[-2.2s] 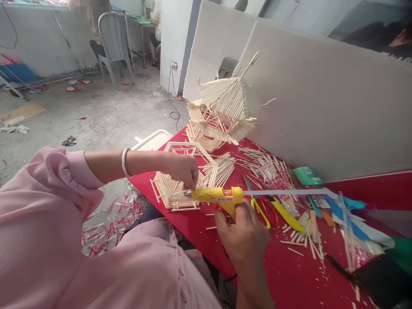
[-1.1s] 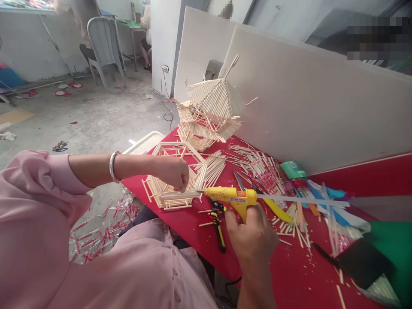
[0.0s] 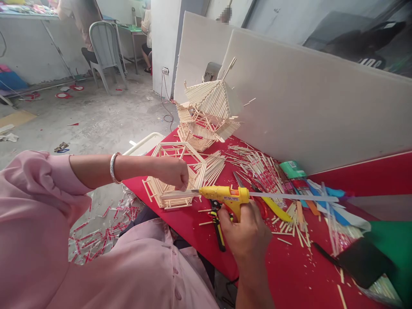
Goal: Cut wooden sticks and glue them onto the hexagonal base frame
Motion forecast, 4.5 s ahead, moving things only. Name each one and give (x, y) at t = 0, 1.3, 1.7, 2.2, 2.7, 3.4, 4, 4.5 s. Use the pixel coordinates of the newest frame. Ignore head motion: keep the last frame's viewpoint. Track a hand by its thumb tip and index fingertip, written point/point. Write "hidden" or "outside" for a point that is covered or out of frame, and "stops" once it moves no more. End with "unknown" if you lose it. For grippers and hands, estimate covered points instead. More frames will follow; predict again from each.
yellow hot glue gun: (229, 196) (236, 197) (231, 197) (227, 192) (234, 191) (231, 192) (245, 203) (232, 226)
right hand: (228, 204)/(235, 203) (222, 202)/(240, 206) (229, 204)/(238, 202) (231, 200)/(234, 201) (237, 200)/(242, 201) (228, 199)/(239, 197) (229, 211)/(244, 220) (230, 234)/(234, 240)

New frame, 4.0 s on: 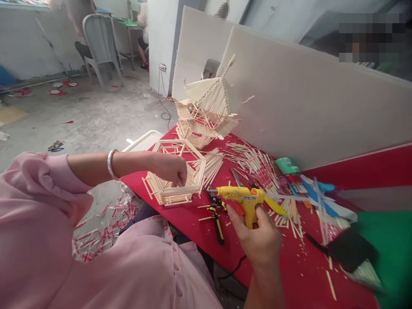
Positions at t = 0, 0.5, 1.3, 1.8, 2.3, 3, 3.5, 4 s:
yellow hot glue gun: (243, 197) (229, 220) (221, 229) stops
left hand: (175, 181)/(180, 190) (176, 182)/(174, 188) (172, 197)/(177, 179) (175, 195)/(170, 181) (172, 193)/(170, 186) (158, 188)/(162, 190) (157, 204)/(160, 204) (140, 186)/(141, 184)
right hand: (228, 205)/(242, 213) (228, 228)/(231, 234) (191, 192)/(192, 178) (184, 191)/(185, 182) (185, 188)/(186, 184) (184, 195)/(185, 179) (179, 208)/(176, 207) (221, 202)/(210, 208)

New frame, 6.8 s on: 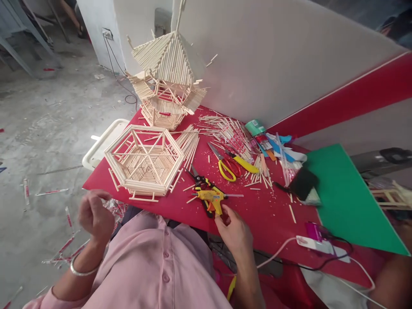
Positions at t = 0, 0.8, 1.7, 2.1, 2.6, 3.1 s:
yellow hot glue gun: (212, 198) (268, 213) (263, 213) stops
black and yellow cutters: (201, 183) (201, 183) (235, 209) (249, 212) (248, 211) (221, 195)
right hand: (218, 214)/(220, 206) (265, 220)/(265, 213) (241, 228)/(252, 219) (250, 234)/(260, 225) (249, 236)/(259, 224) (216, 200)/(224, 187)

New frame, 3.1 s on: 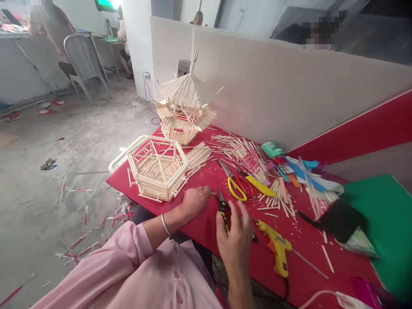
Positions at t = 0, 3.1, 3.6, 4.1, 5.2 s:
yellow hot glue gun: (277, 243) (277, 243) hidden hidden (154, 204)
black and yellow cutters: (223, 208) (224, 205) (226, 217) stops
short wooden stick: (212, 193) hidden hidden hidden (142, 186)
left hand: (211, 193)/(206, 194) (127, 184)/(133, 174) (127, 181)/(131, 173) (132, 191)/(134, 178) (136, 203)/(141, 201)

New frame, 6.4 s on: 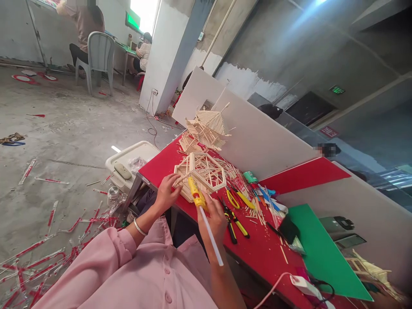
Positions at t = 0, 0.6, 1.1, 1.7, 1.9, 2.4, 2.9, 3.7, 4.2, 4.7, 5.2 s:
yellow hot glue gun: (196, 196) (211, 197) (215, 210) (222, 211) (229, 211) (203, 205) (191, 192) (187, 182) (183, 181) (186, 179) (248, 201)
short wooden stick: (183, 178) (191, 185) (199, 192) (194, 191) (194, 191) hidden hidden hidden hidden hidden (198, 187)
left hand: (181, 185)/(182, 177) (188, 196)/(190, 185) (196, 207)/(199, 194) (188, 197)/(190, 194) (187, 196)/(190, 193) (188, 178)/(187, 183) (180, 186)/(177, 189) (180, 189)/(180, 195) (181, 191)/(181, 194) (184, 193)/(186, 188) (194, 194)/(194, 190)
right hand: (201, 202)/(203, 190) (207, 203)/(210, 196) (215, 218)/(218, 207) (219, 217)/(223, 208) (221, 216)/(224, 213) (205, 210)/(209, 200) (192, 198)/(196, 189) (197, 188)/(196, 178) (191, 187)/(190, 177) (195, 185)/(193, 175) (242, 206)/(238, 204)

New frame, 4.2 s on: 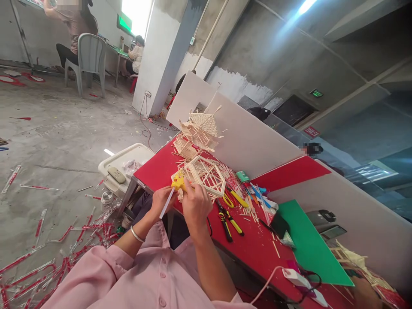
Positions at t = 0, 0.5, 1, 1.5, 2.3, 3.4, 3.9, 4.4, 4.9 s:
yellow hot glue gun: (178, 183) (180, 180) (238, 199) (238, 208) (225, 215) (220, 220) (212, 217) (207, 215) (204, 213)
short wooden stick: hidden hidden (193, 188) (189, 185) (194, 189) (191, 188) (187, 182) (184, 180) (184, 182)
left hand: (177, 192)/(177, 196) (180, 195)/(181, 190) (190, 195)/(189, 191) (189, 190)/(187, 190) (192, 195)/(191, 195) (189, 193)/(189, 193) (185, 188)/(185, 187) (182, 187)/(181, 183) (188, 196)/(191, 193)
right hand: (187, 188)/(185, 178) (190, 187)/(188, 176) (236, 204)/(232, 203) (240, 214)/(233, 214) (224, 221)/(228, 215) (222, 228)/(226, 220) (214, 225)/(216, 217) (211, 224)/(213, 215) (206, 221)/(208, 212)

